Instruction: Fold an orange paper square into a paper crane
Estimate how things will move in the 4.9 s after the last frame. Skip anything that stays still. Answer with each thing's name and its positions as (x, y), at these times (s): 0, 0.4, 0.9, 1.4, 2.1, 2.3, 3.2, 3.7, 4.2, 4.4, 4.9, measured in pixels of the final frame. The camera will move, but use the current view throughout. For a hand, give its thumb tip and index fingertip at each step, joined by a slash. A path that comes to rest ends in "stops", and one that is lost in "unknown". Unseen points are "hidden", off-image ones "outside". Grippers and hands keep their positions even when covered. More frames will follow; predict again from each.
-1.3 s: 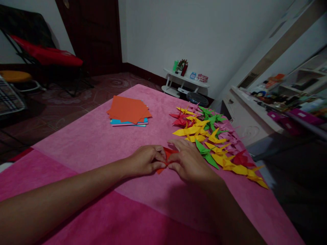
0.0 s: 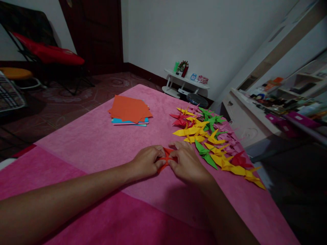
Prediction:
left hand: (167, 162)/(163, 166) (166, 163)/(163, 167) (164, 163)/(162, 164) (162, 163)/(159, 164) (169, 162)/(171, 162) (168, 163)/(170, 163) (171, 164)/(170, 168) (164, 160)/(164, 162) (164, 162)/(164, 164) (165, 164)/(161, 166) (166, 163)/(161, 166)
right hand: (170, 160)/(169, 162) (170, 160)/(170, 164) (172, 162)/(169, 161) (178, 159)/(176, 160) (179, 159)/(176, 157) (179, 160)/(179, 162) (185, 159)/(183, 161) (186, 161)/(173, 158) (171, 162)/(171, 159) (172, 162)/(171, 160) (170, 161)/(172, 166)

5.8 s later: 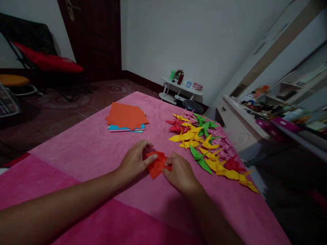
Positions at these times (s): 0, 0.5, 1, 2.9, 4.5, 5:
partly folded orange paper: (157, 164) (165, 148) (160, 148) (167, 161) (167, 158) (166, 160)
left hand: (156, 156)/(153, 150) (164, 156)/(163, 148) (161, 152)/(159, 155) (165, 155)/(159, 161) (162, 160)/(166, 151) (161, 154)/(163, 153)
right hand: (167, 168)/(166, 170) (167, 156)/(168, 161) (165, 153)/(165, 160) (163, 158)/(163, 154) unknown

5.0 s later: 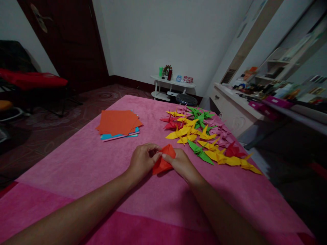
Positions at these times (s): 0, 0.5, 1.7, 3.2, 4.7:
partly folded orange paper: (165, 160) (164, 166) (167, 173) (167, 174) (161, 154)
left hand: (159, 154)/(161, 153) (162, 153)/(163, 154) (165, 160)/(163, 157) (164, 158)/(164, 160) (154, 148)/(152, 143)

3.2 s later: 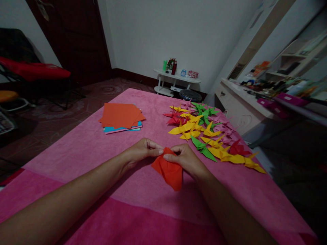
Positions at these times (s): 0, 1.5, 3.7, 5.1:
partly folded orange paper: (169, 168) (163, 149) stops
left hand: (167, 153)/(166, 155) (157, 143)/(155, 137) (160, 153)/(158, 154) (161, 156)/(157, 156)
right hand: (164, 157)/(173, 162) (165, 153)/(166, 149) (166, 152)/(166, 156) (162, 155)/(166, 159)

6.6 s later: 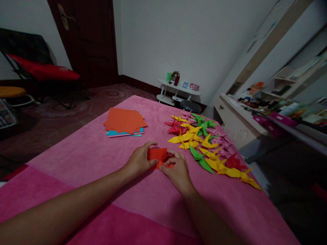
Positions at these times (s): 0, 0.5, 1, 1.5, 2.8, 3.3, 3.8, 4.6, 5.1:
partly folded orange paper: (159, 157) (161, 146) (168, 159) (169, 168) (161, 162) (163, 167) (165, 169) (165, 168) (165, 171)
left hand: (157, 161)/(157, 144) (164, 153)/(163, 154) (166, 162)/(164, 163) (166, 165)/(162, 166) (155, 154)/(158, 140) (163, 157)/(162, 146) (162, 158)/(164, 155) (161, 150)/(161, 156) (158, 151)/(159, 151)
right hand: (161, 165)/(164, 167) (166, 154)/(164, 156) (170, 161)/(169, 146) (167, 161)/(168, 164) (167, 160)/(166, 153) (166, 159)/(168, 162) (167, 157)/(170, 162) (166, 158)/(165, 156) (166, 159)/(165, 161)

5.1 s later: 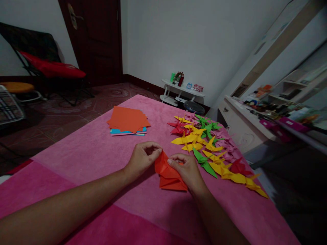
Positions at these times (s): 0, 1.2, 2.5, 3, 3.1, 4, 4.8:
partly folded orange paper: (168, 173) (172, 180) (163, 155) (162, 165) (160, 168) (165, 166) (168, 167)
left hand: (161, 151)/(162, 152) (163, 161)/(161, 164) (163, 154)/(158, 155) (160, 167)/(157, 168) (159, 168)/(156, 168) (161, 178)/(157, 175) (164, 178)/(160, 175)
right hand: (169, 160)/(168, 162) (171, 165)/(169, 168) (170, 157)/(171, 150) (177, 171)/(164, 166) (170, 175)/(160, 168) (169, 170)/(165, 171) (170, 161)/(171, 155)

